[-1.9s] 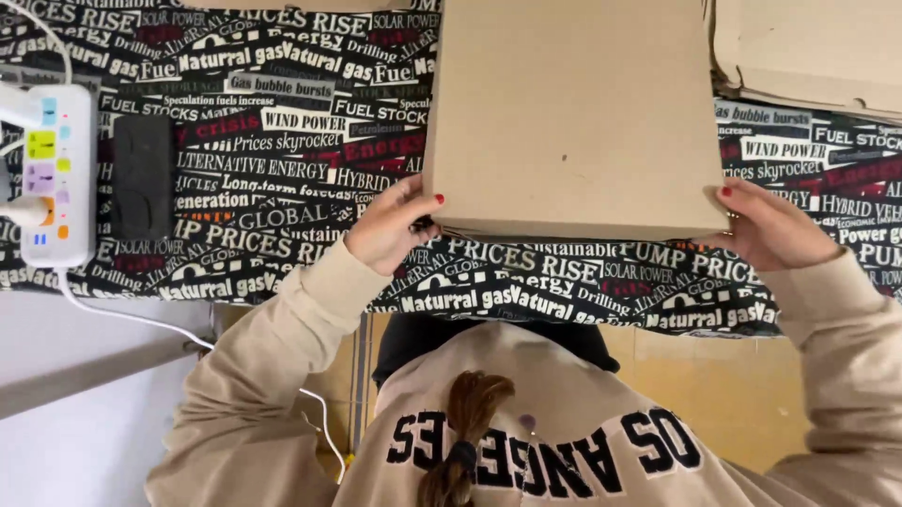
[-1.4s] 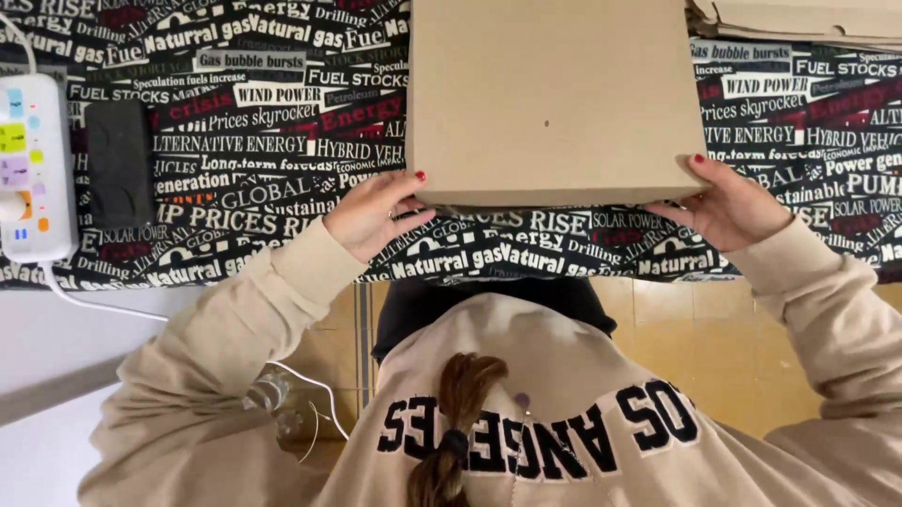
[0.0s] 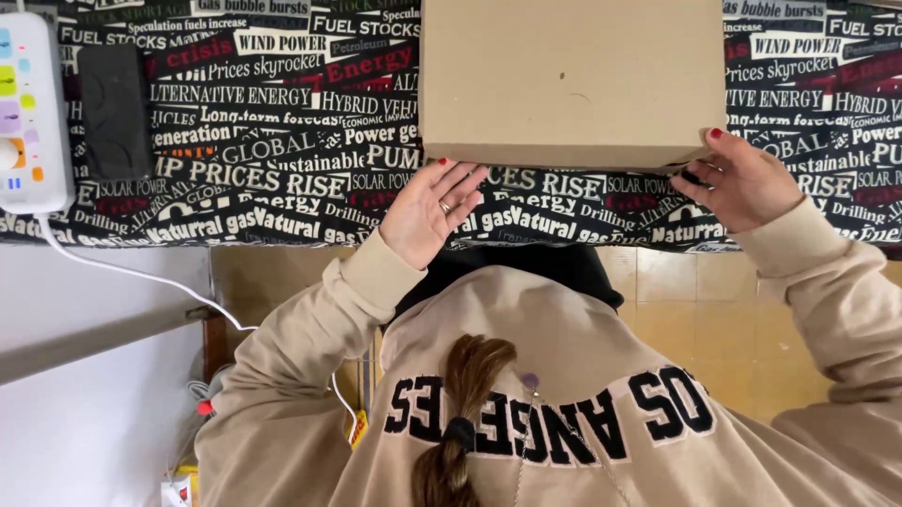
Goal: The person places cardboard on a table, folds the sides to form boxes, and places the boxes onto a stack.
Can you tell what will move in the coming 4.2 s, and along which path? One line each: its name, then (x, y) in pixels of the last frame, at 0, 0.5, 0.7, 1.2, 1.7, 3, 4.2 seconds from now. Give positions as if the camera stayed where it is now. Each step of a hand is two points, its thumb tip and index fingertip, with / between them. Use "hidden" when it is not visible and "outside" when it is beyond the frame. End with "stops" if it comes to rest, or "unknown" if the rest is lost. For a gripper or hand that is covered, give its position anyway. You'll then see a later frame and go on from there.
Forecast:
folded brown cardboard box: (572, 31) (574, 43) (579, 47) (569, 44) (568, 42) (568, 39) (576, 8)
left hand: (446, 164)/(452, 165) (448, 149)/(456, 149) (458, 149)/(469, 152) (441, 145)/(450, 148) (409, 135)/(416, 146) (427, 143)/(418, 152) (436, 135)/(429, 122)
right hand: (712, 131)/(710, 141) (708, 148)/(701, 154) (708, 148)/(703, 156) (680, 165)/(688, 150) (676, 166)/(686, 147) (668, 169)/(669, 169) (690, 152)/(685, 155)

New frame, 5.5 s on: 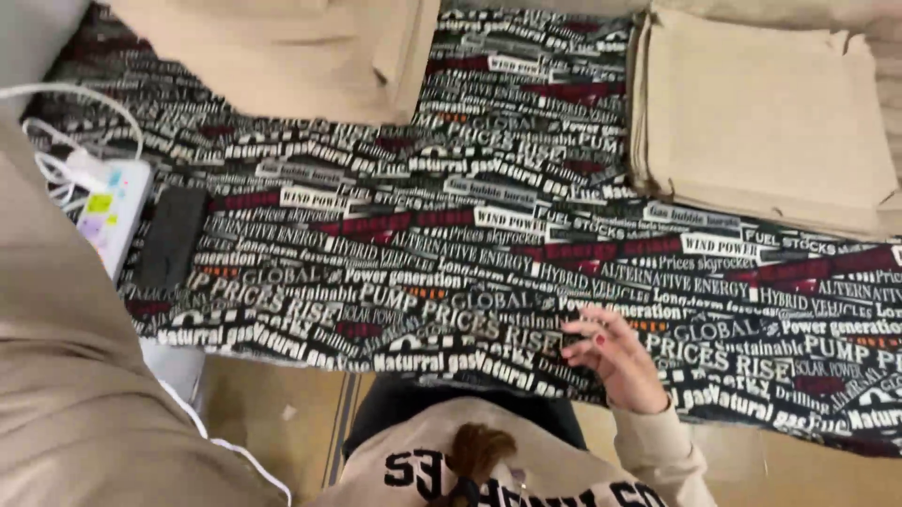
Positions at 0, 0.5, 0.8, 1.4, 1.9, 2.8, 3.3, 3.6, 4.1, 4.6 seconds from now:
brown cardboard box blank with flaps: (768, 113) (768, 113) (768, 113) (774, 125) (734, 140) (495, 265) (481, 261) stops
right hand: (599, 339)/(585, 310) (607, 337)/(589, 325) (677, 261)/(670, 253) (682, 185)/(685, 178) (655, 186)/(654, 185) (615, 225)/(640, 201) (613, 181)/(619, 177) (629, 185)/(617, 182) (615, 188)/(606, 151) (634, 192)/(623, 184)

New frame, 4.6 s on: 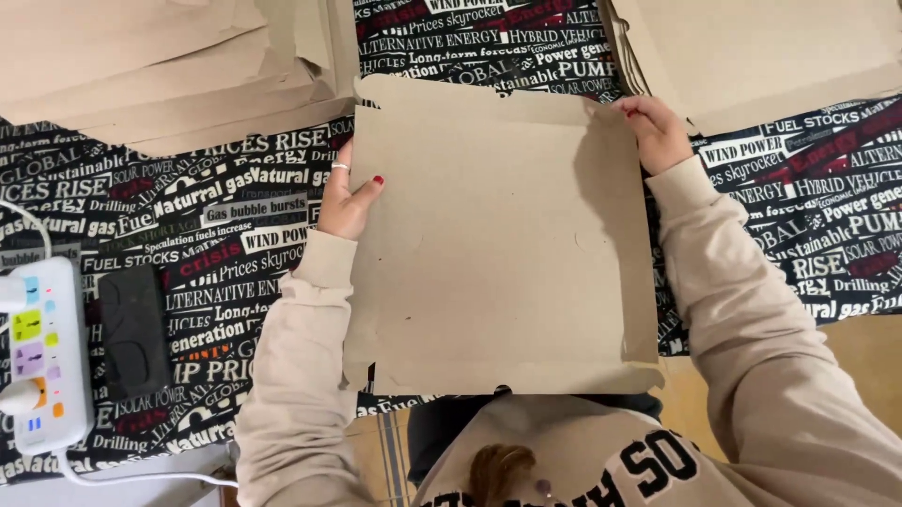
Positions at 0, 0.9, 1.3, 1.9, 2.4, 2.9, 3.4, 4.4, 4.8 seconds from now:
brown cardboard box blank with flaps: (502, 242) (504, 239) (503, 179) (474, 239) (515, 261) (509, 270) (514, 264) (486, 149) (477, 197)
left hand: (380, 177)/(361, 132) (385, 174)/(364, 129) (349, 173)/(352, 132) (342, 179)/(324, 149) (377, 189)/(368, 164) (373, 181)/(367, 156) (383, 182)/(376, 153) (240, 150)/(311, 122) (351, 190)/(344, 152)
right hand: (633, 111)/(618, 106) (634, 108)/(624, 82) (659, 98)/(657, 94) (614, 163)/(610, 173) (619, 118)/(611, 97) (635, 134)/(592, 123) (626, 127)/(599, 119) (670, 109)/(661, 109) (626, 192)/(620, 198)

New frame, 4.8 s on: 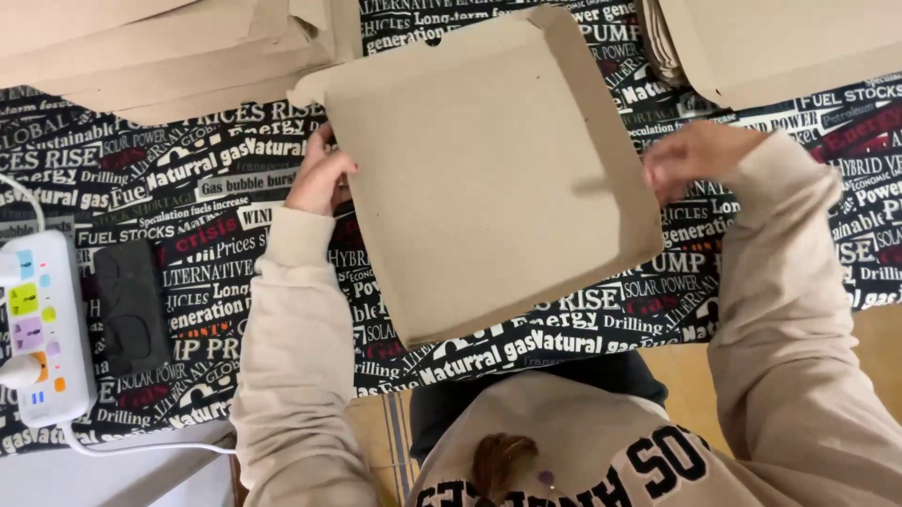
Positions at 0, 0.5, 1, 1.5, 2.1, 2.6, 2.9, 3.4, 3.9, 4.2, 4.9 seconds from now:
brown cardboard box blank with flaps: (486, 175) (529, 209) (504, 225) (495, 225) (492, 228) (493, 230) (491, 236) (498, 142) (490, 236) (503, 272) (495, 281)
left hand: (353, 165)/(346, 123) (389, 206)/(396, 163) (367, 187)/(373, 156) (359, 180)/(364, 148) (357, 167)/(357, 140) (357, 161)/(353, 133) (364, 161)/(360, 130) (287, 108)/(349, 96) (351, 150)/(350, 132) (382, 159)/(384, 139) (384, 157)/(388, 142)
right hand: (646, 171)/(639, 176) (634, 95)/(647, 39) (645, 79)/(642, 87) (644, 77)/(624, 84) (629, 87)/(607, 85) (621, 93)/(611, 87) (609, 111)/(598, 94) (660, 89)/(655, 85) (618, 158)/(608, 120) (608, 110)/(601, 99) (599, 117)/(592, 116)

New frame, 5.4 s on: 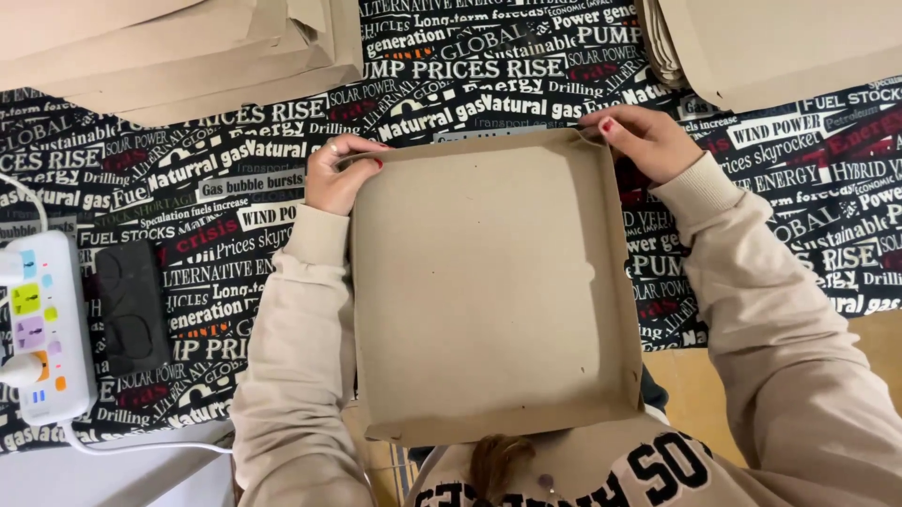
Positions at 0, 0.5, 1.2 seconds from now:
brown cardboard box blank with flaps: (490, 284) (522, 215) (389, 258)
left hand: (381, 164)/(384, 148) (337, 136)/(359, 110) (260, 257)/(263, 234)
right hand: (598, 124)/(586, 116) (646, 108)/(634, 102) (671, 98)/(688, 77)

